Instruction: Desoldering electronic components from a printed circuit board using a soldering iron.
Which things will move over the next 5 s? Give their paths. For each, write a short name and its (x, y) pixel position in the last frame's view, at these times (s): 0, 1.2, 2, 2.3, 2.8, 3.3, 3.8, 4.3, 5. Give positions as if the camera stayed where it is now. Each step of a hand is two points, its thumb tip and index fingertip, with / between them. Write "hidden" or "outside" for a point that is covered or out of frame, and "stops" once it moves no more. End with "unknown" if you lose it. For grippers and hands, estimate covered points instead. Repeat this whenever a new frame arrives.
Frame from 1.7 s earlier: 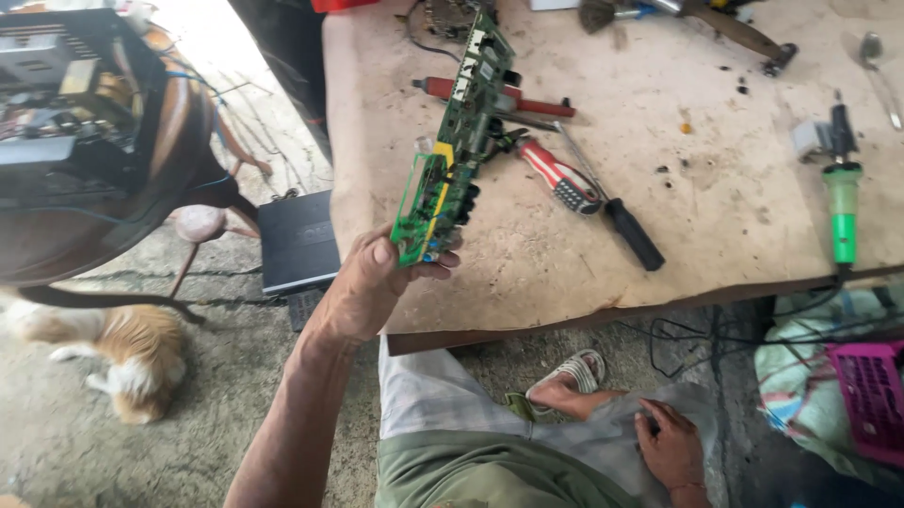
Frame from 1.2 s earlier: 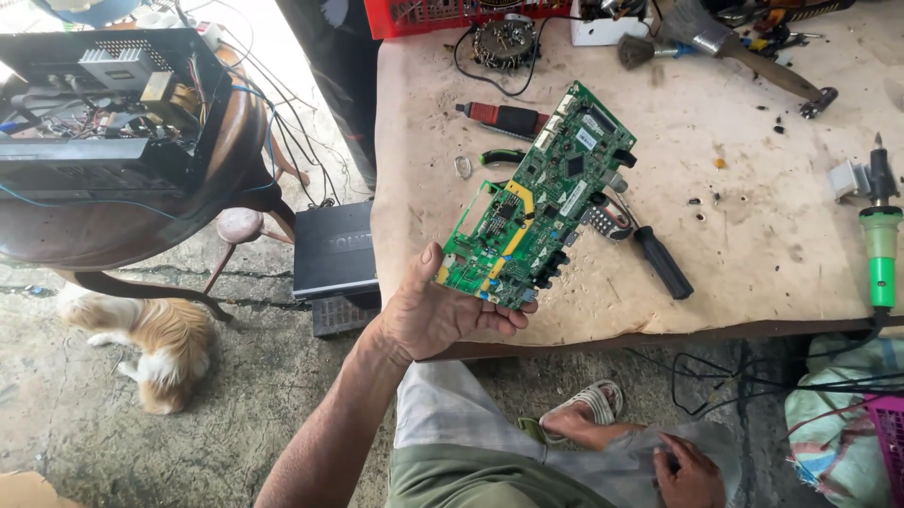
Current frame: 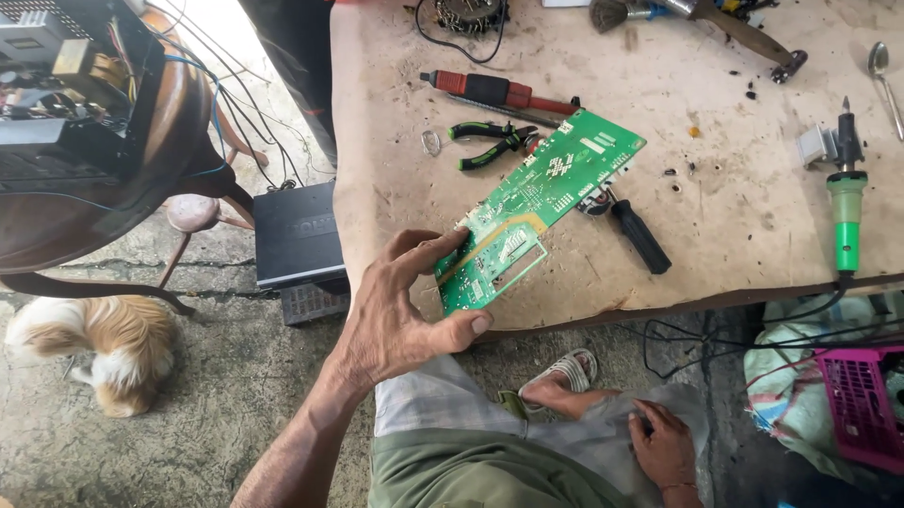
green printed circuit board: (531, 206) (532, 241) (522, 248) (517, 258) (516, 265) (522, 257) stops
green-handled soldering iron: (846, 190) (846, 190) (846, 190) (846, 190) (854, 205) (867, 261) (614, 415) (576, 402) (568, 400)
left hand: (483, 329)/(463, 237) (506, 335)/(452, 220) (500, 338)/(442, 246) (496, 351)/(442, 248) (490, 359)/(444, 255) (504, 347)/(452, 243) (501, 358)/(444, 241) stops
right hand: (633, 420)/(636, 402) (636, 420)/(638, 404) (637, 418)/(639, 402) (788, 417)/(768, 406) (867, 256)/(828, 227) (827, 310)/(854, 289) (647, 489)/(659, 462) (613, 472)/(620, 446) (607, 465)/(610, 443)

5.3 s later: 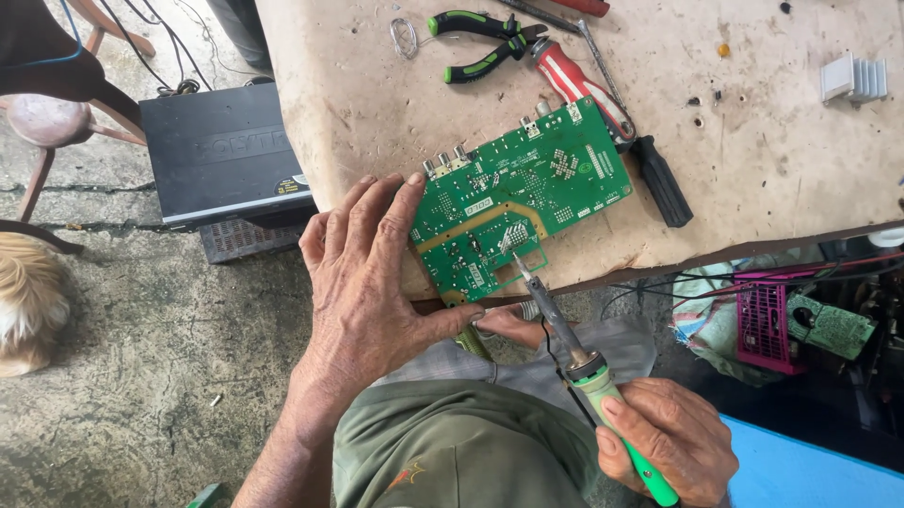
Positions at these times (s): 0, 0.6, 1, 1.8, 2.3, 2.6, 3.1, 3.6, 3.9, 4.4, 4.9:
green-handled soldering iron: (593, 382) (591, 381) (588, 378) (592, 376) (592, 375) (598, 373) (589, 384) (663, 360) (589, 387) (680, 344) (590, 378)
left hand: (492, 319)/(422, 181) (485, 317)/(419, 177) (487, 315)/(409, 177) stops
right hand: (600, 421)/(606, 404) (597, 421)/(604, 404) (598, 420)/(604, 400) (602, 422)/(612, 399) (600, 422)/(612, 399) (602, 418)/(615, 394) (593, 431)/(609, 407) (650, 400)/(670, 390) (590, 427)/(603, 410) (692, 388)/(671, 370) (591, 421)/(603, 402)

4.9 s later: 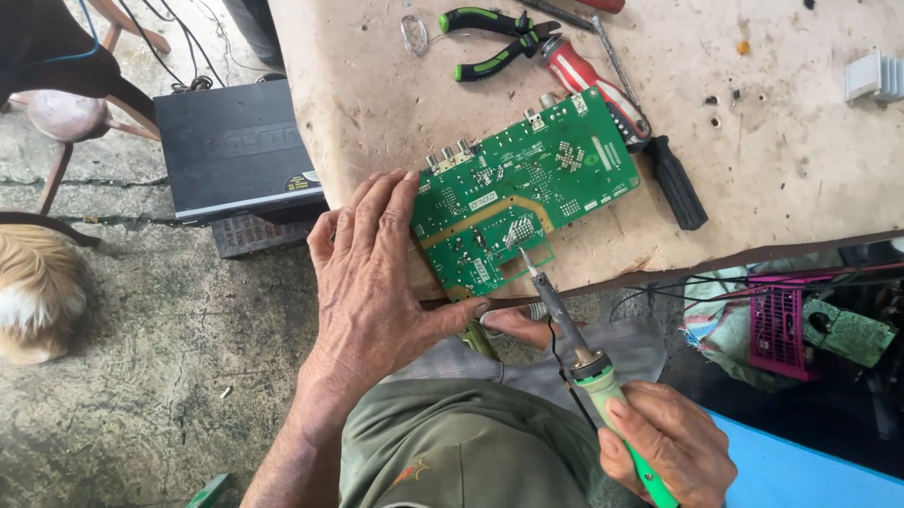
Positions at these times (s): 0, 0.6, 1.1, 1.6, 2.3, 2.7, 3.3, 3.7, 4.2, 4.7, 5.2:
green-handled soldering iron: (597, 381) (595, 382) (591, 377) (591, 378) (589, 376) (583, 375) (590, 369) (595, 371) (618, 360) (613, 356) (605, 361)
left hand: (489, 311)/(415, 177) (491, 313)/(416, 179) (486, 310)/(413, 177) (486, 310)/(412, 176) (483, 306)/(414, 175) (486, 310)/(414, 175) (482, 308)/(414, 173) (488, 310)/(415, 176) (487, 309)/(414, 176) (488, 309)/(415, 174) (529, 351)/(446, 196)
right hand: (598, 425)/(611, 405) (599, 414)/(594, 413) (600, 416)/(589, 405) (607, 420)/(593, 404) (604, 425)/(581, 402) (618, 433)/(570, 400) (638, 429)/(580, 392) (624, 424)/(586, 397) (644, 414)/(641, 374) (644, 410)/(639, 369) (617, 414)/(622, 378)

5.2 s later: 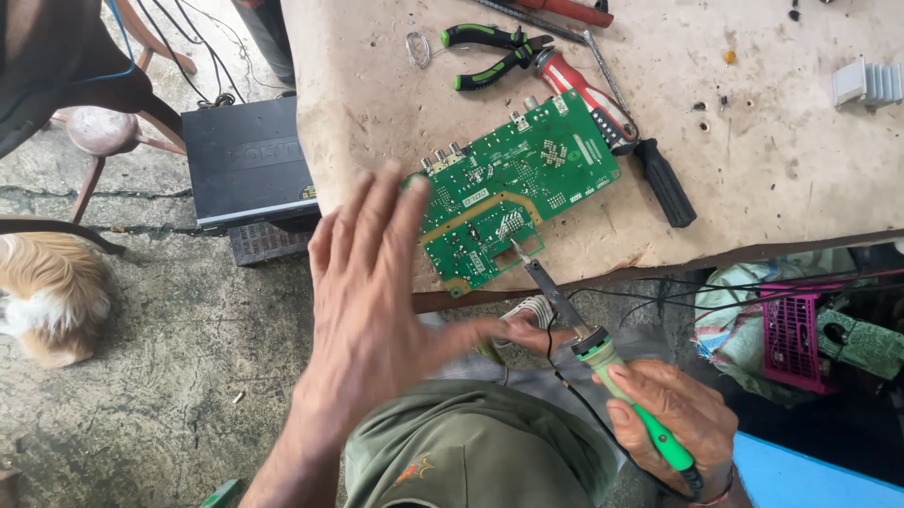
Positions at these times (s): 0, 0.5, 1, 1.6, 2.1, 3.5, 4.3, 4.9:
green-handled soldering iron: (600, 357) (605, 353) (607, 367) (598, 369) (594, 369) (590, 372) (598, 370) (592, 377)
left hand: (523, 341)/(443, 191) (559, 419)/(631, 418) (508, 317)/(403, 186) (502, 304)/(415, 182) stops
right hand: (613, 409)/(617, 373) (609, 426)/(619, 376) (611, 414)/(637, 379) (602, 408)/(614, 393) (602, 409)/(610, 391) (628, 428)/(586, 406) (623, 439)/(602, 411) (599, 424)/(607, 403)

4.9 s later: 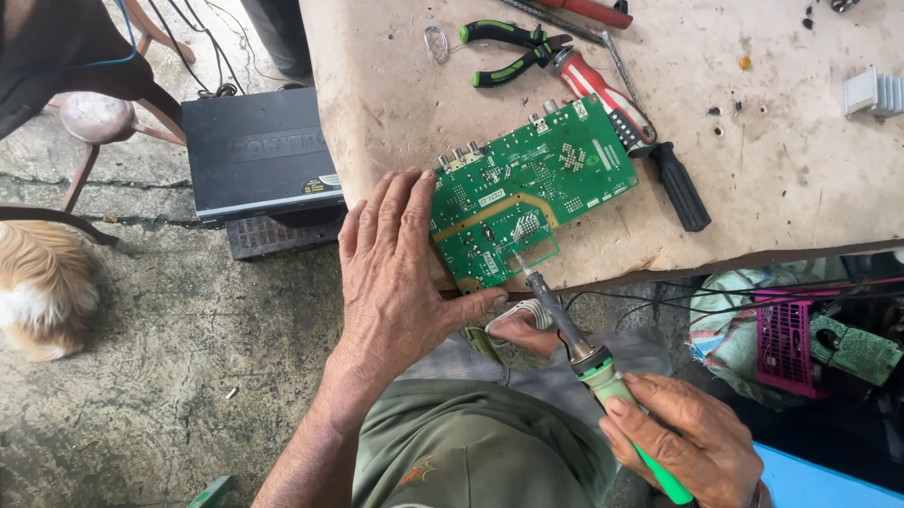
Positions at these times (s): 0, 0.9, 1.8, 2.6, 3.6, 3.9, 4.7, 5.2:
small coil of solder wire: (436, 44) (436, 44) (436, 44) (418, 102) (465, 271) (471, 271) stops
left hand: (513, 302)/(429, 174) (508, 305)/(433, 177) (445, 142)/(425, 71) (423, 97)/(421, 93) (473, 279)/(468, 269) stops
right hand: (604, 422)/(615, 403) (612, 450)/(578, 420) (593, 419)/(583, 404) (591, 424)/(583, 405) (593, 419)/(599, 404) (591, 420)/(596, 405) (590, 421)/(591, 405) (600, 431)/(590, 411)

